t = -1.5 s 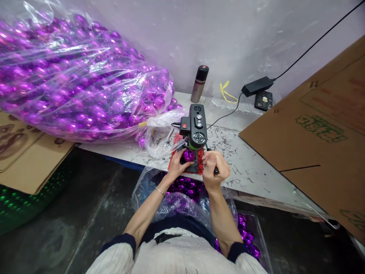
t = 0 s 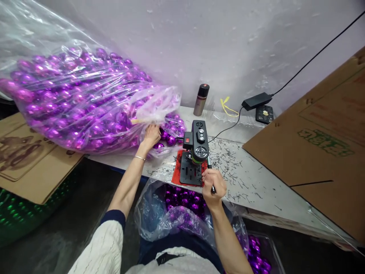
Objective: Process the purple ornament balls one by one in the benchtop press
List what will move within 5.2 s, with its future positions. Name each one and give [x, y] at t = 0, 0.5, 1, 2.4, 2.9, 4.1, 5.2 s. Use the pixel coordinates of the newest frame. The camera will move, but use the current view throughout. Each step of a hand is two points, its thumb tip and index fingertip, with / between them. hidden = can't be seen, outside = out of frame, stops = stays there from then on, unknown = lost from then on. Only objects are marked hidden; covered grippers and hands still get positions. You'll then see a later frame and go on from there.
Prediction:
purple ornament ball: hidden hidden [166, 160] [193, 167] [193, 168] [189, 180] hidden
purple ornament ball: hidden hidden hidden [169, 154] [169, 154] [169, 154] [174, 163]
left hand: [156, 131]/[160, 124] [164, 145]/[164, 135] [161, 155]/[167, 157] [198, 174]/[192, 161] [198, 174]/[192, 162] [194, 189]/[190, 174] [174, 163]/[171, 154]

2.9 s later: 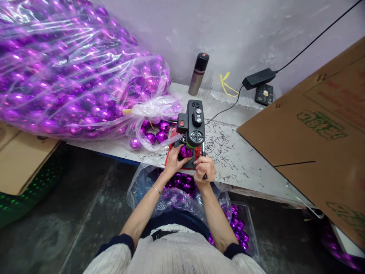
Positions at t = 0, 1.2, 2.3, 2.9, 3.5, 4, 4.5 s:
purple ornament ball: [186, 152] [181, 164] hidden hidden hidden hidden hidden
purple ornament ball: [161, 138] [161, 138] [166, 148] [183, 151] stops
black-handled press lever: [204, 173] [209, 168] [207, 172] [211, 169] [205, 173] stops
left hand: [191, 158]/[185, 146] [187, 172]/[183, 158] [166, 148]/[162, 138] [186, 156]/[181, 144] [189, 157]/[184, 145] stops
right hand: [200, 167]/[195, 169] [206, 157]/[199, 165] [202, 160]/[196, 167] [206, 157]/[199, 164] [201, 164]/[196, 168] [200, 167]/[195, 169] [199, 168]/[194, 169]

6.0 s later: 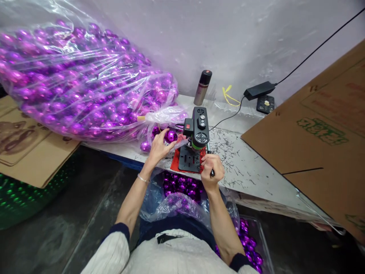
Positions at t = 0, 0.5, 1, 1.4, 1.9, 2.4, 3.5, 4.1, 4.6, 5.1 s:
purple ornament ball: [171, 137] [183, 157] [191, 155] [192, 155] [192, 156] [192, 156] hidden hidden hidden hidden
purple ornament ball: [156, 132] [156, 132] [156, 132] [156, 132] [156, 132] [156, 132] [159, 141] [175, 150] [189, 153] [192, 155]
left hand: [176, 142]/[170, 130] [188, 159]/[180, 152] [195, 160]/[188, 150] [195, 161]/[189, 149] [195, 162]/[190, 150] [194, 162]/[190, 150] [170, 148]/[174, 141] [177, 151]/[173, 145] [193, 159]/[186, 148] [196, 163]/[190, 150]
right hand: [208, 160]/[201, 167] [209, 158]/[203, 166] [207, 159]/[202, 166] [208, 160]/[202, 166] [204, 167]/[199, 169] [204, 170]/[199, 170] [207, 161]/[201, 168] [211, 157]/[205, 165] stops

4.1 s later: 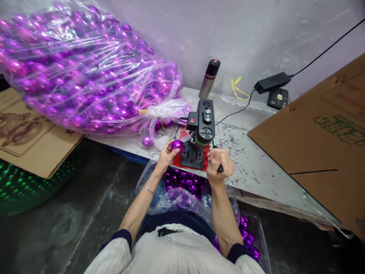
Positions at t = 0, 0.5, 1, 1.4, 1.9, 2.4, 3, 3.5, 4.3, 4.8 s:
purple ornament ball: [177, 146] [192, 149] [194, 152] [195, 152] [195, 153] [194, 152] [194, 182] hidden hidden hidden
purple ornament ball: hidden hidden hidden hidden hidden hidden hidden hidden [176, 149] [183, 147]
black-handled press lever: [220, 167] [221, 165] [220, 167] [212, 171] [211, 172] [206, 171] [216, 168] [215, 169] [215, 169] [219, 166]
left hand: [179, 147]/[175, 140] [195, 155]/[189, 144] [198, 160]/[192, 146] [198, 160]/[193, 146] [197, 159]/[193, 146] [196, 158]/[192, 146] [193, 183]/[191, 164] [171, 124]/[170, 122] [180, 150]/[176, 143] [187, 149]/[182, 143]
right hand: [215, 155]/[208, 162] [215, 152]/[209, 160] [215, 155]/[208, 161] [209, 163]/[204, 166] [208, 167]/[202, 168] [205, 167]/[200, 169] [212, 156]/[205, 163] [211, 158]/[204, 165] [211, 158]/[204, 165] [214, 154]/[208, 162]

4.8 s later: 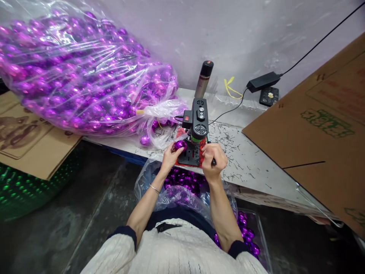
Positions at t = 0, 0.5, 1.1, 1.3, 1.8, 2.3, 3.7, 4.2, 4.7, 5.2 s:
purple ornament ball: [180, 145] [189, 151] [191, 150] [192, 150] [191, 150] [188, 151] hidden hidden hidden hidden
purple ornament ball: hidden hidden hidden hidden hidden hidden [172, 136] [187, 147] [189, 149] [191, 148]
black-handled press lever: [213, 160] [213, 160] [207, 166] [207, 167] [207, 167] [217, 157] [217, 156] [216, 157] [215, 159] [209, 165]
left hand: [184, 148]/[179, 141] [194, 156]/[190, 145] [194, 156]/[189, 144] [194, 156]/[190, 144] [194, 156]/[189, 144] [191, 157]/[185, 145] [174, 137]/[172, 135] [193, 154]/[186, 143] [195, 156]/[189, 143] [195, 157]/[191, 144]
right hand: [208, 149]/[203, 157] [208, 148]/[202, 156] [203, 159]/[198, 161] [203, 160]/[198, 163] [204, 161]/[198, 163] [210, 147]/[203, 155] [211, 144]/[205, 154] [211, 145]/[204, 154] [210, 147]/[204, 154] [206, 156]/[199, 161]

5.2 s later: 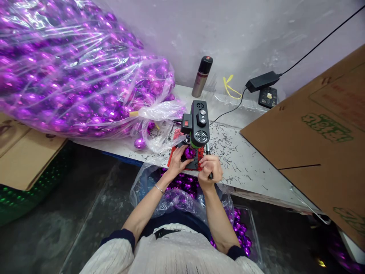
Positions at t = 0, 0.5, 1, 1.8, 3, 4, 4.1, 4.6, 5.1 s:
purple ornament ball: [190, 153] [190, 152] [188, 153] [187, 194] hidden hidden hidden hidden hidden
black-handled press lever: [210, 173] [208, 173] [204, 173] [212, 170] [218, 165] [216, 170] [213, 172] [207, 174] [206, 174]
left hand: [193, 160]/[188, 146] [192, 159]/[188, 146] [192, 158]/[189, 146] [166, 137]/[165, 129] [190, 155]/[182, 143] [190, 159]/[186, 145] stops
right hand: [206, 163]/[199, 167] [204, 168]/[198, 169] [202, 168]/[197, 170] [208, 159]/[200, 167] [213, 153]/[205, 159] [210, 157]/[202, 163] [208, 160]/[201, 165] [204, 167]/[198, 168] [203, 169]/[197, 169]

